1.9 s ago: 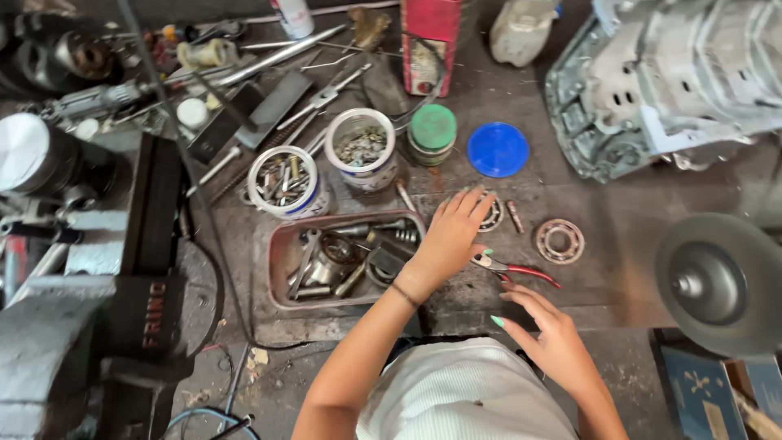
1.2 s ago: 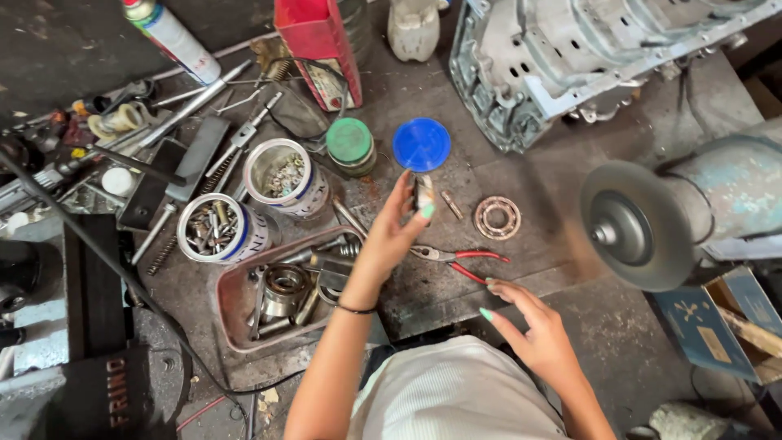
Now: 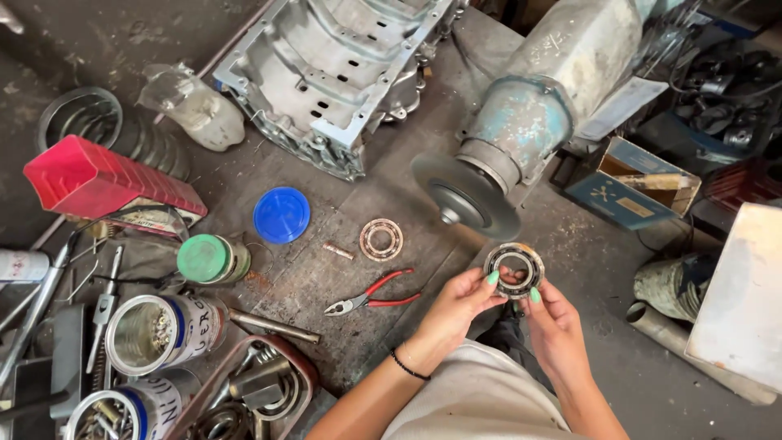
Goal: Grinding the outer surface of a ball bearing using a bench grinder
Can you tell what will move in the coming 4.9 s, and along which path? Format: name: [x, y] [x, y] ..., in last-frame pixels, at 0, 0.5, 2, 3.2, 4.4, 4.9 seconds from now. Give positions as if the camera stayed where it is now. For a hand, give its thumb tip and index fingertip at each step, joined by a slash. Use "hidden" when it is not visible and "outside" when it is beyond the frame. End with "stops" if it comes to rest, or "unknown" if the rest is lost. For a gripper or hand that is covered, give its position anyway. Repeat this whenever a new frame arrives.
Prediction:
steel ball bearing: [513, 270] [519, 262] [505, 273] [482, 283] [504, 264] [500, 266]
left hand: [495, 279]/[508, 270] [496, 270]/[511, 265] [499, 272]/[504, 264] [466, 289]/[478, 281] [496, 262]/[501, 261] [493, 265]/[492, 256]
right hand: [530, 294]/[518, 271] [528, 285]/[522, 261] [525, 280]/[509, 265] [486, 309]/[478, 290] [513, 275]/[508, 256] [509, 287]/[502, 271]

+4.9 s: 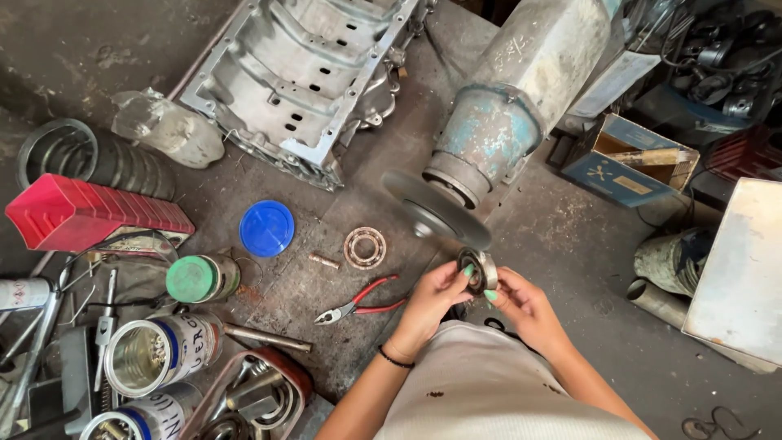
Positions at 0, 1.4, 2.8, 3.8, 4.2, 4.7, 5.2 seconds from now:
steel ball bearing: [478, 271] [478, 265] [481, 266] [482, 268] [485, 266] [494, 272] [496, 261]
left hand: [472, 270]/[473, 259] [480, 261]/[487, 261] [476, 259]/[480, 254] [478, 261]/[483, 258] [485, 262]/[491, 261] [491, 279]/[485, 270] [488, 277]/[480, 271]
right hand: [485, 294]/[478, 278] [484, 277]/[478, 272] [489, 283]/[485, 275] [482, 289]/[487, 269] [484, 285]/[488, 265] [510, 282]/[500, 267] [507, 266]/[498, 256]

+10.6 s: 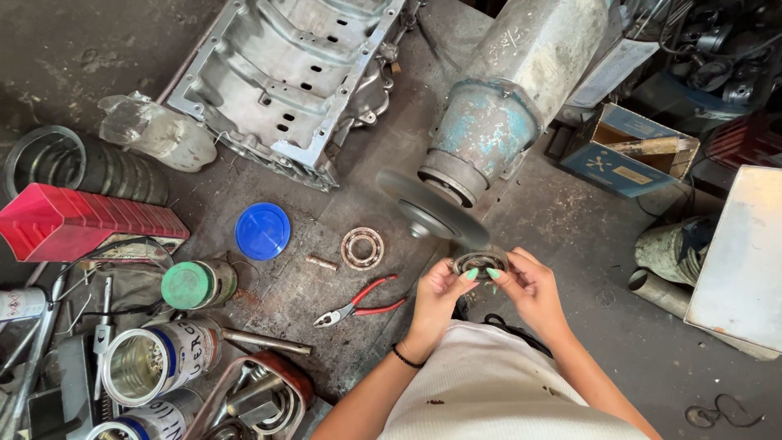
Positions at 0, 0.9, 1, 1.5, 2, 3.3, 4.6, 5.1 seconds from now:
right hand: [495, 270]/[492, 266] [495, 271]/[491, 263] [494, 269]/[488, 261] [497, 262]/[489, 252] [500, 260]/[492, 251] [492, 266]/[492, 265] [492, 273]/[503, 279] [485, 267]/[500, 276]

